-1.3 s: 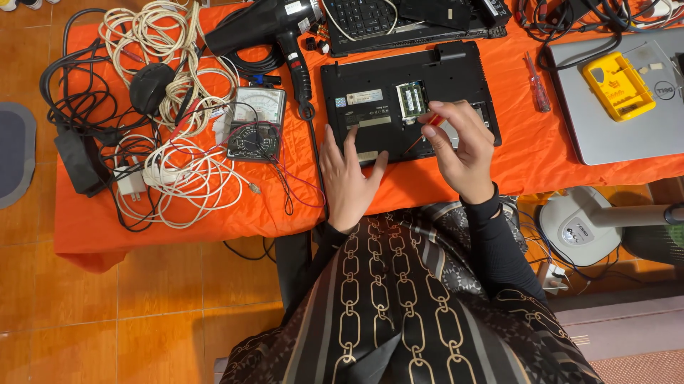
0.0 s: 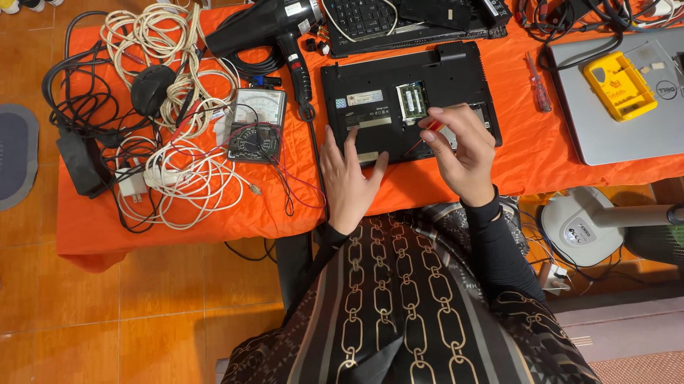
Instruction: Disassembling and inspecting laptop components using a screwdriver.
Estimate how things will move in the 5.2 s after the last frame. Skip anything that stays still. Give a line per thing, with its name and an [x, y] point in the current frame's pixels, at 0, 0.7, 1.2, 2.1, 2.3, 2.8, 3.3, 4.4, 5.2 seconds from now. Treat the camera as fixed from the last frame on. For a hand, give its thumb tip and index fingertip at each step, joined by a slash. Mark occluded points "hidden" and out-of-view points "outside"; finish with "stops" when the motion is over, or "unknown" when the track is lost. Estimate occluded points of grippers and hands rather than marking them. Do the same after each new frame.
long screwdriver with red and yellow handle: [426, 131] [426, 132] [429, 132] [598, 84] [596, 71] [651, 68] [670, 80] outside outside
left hand: [386, 156]/[353, 127] [385, 155]/[352, 127] [385, 156]/[353, 128] [399, 155]/[349, 115] [399, 150]/[349, 110] [399, 142]/[345, 104] [385, 150]/[340, 103] [394, 157]/[344, 108] [383, 160]/[333, 121]
right hand: [422, 132]/[429, 107] [422, 131]/[429, 110] [427, 130]/[434, 101] [639, 76]/[619, 82] [637, 67]/[622, 69] outside/[679, 68] outside outside [666, 159]/[648, 156]

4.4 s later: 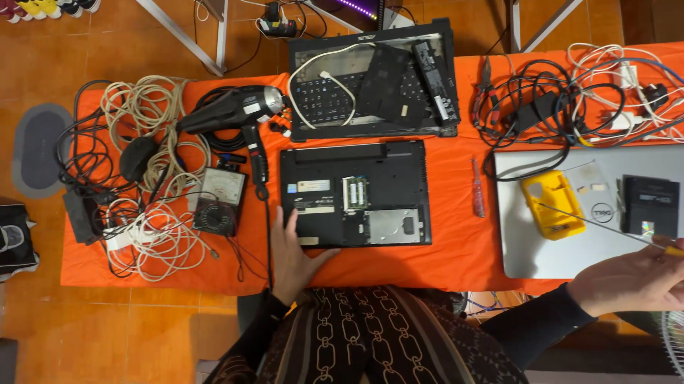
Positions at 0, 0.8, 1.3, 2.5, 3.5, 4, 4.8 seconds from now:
long screwdriver with red and yellow handle: [639, 239] [634, 248] [631, 253] [636, 259] [618, 253] stops
right hand: outside/[679, 256] [628, 280]/[613, 270] [670, 280]/[654, 274] [679, 275]/[661, 271] [659, 269]/[666, 268] [656, 270]/[666, 270] [663, 270]/[665, 269]

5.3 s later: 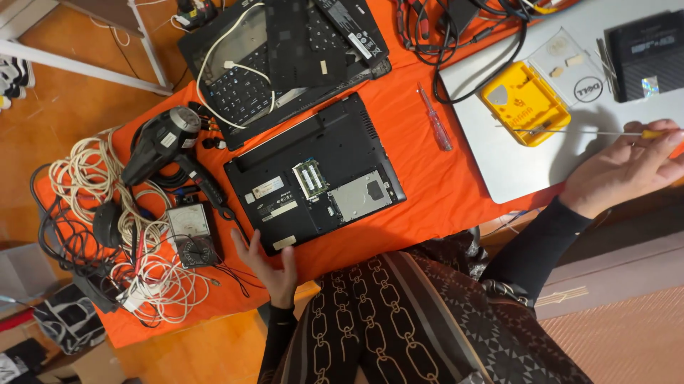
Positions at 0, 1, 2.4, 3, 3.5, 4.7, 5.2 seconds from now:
long screwdriver with red and yellow handle: [626, 133] [660, 114] outside [582, 89] [435, 125] [296, 206] [300, 201]
left hand: [287, 244]/[257, 231] [313, 232]/[266, 213] [318, 234]/[272, 211] [307, 242]/[256, 220] [287, 243]/[246, 225] [248, 238]/[241, 220] [254, 232]/[238, 214]
right hand: [678, 136]/[665, 138] outside outside [635, 92]/outside [468, 120]/[507, 104] [308, 199]/[317, 177] [307, 196]/[315, 176]

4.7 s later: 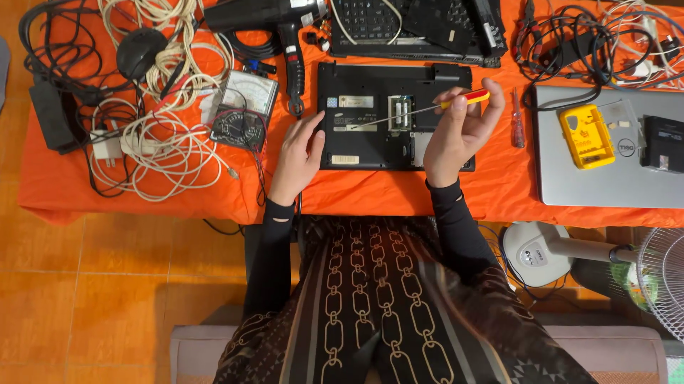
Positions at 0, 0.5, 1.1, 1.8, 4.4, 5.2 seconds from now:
long screwdriver with red and yellow handle: [427, 108] [414, 114] [393, 125] [389, 134] [382, 154] [382, 152]
left hand: [323, 132]/[322, 113] [322, 134]/[319, 106] [325, 132]/[319, 102] [327, 131]/[322, 97] unknown
right hand: [459, 99]/[483, 81] [440, 105]/[462, 89] [416, 114]/[435, 98] [406, 129]/[426, 112] [382, 156]/[383, 145] [385, 155]/[386, 144]

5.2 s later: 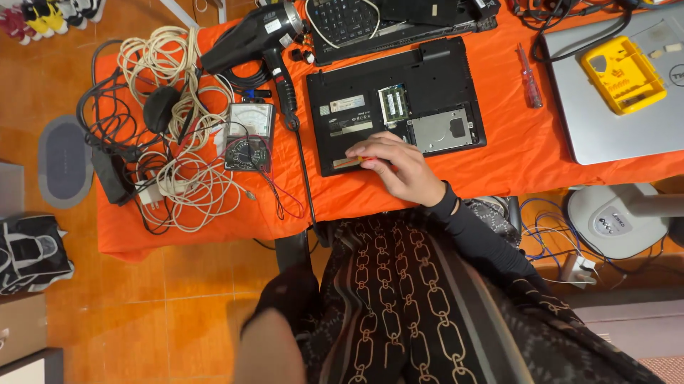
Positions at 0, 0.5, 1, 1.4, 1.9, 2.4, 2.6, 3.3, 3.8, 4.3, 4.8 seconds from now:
long screwdriver with red and yellow handle: [359, 161] [363, 169] [368, 170] [371, 166] [373, 169] [372, 168] [373, 169] [373, 167] [375, 169] [374, 169] [366, 171]
right hand: [364, 164]/[360, 153] [370, 175]/[373, 172] [381, 173]/[389, 172] [387, 173]/[391, 172] [388, 174]/[390, 174] [389, 175]/[391, 172] [390, 175]/[392, 172] [390, 175]/[394, 171] [389, 175]/[399, 169] [387, 175]/[399, 170] [379, 176]/[387, 171]

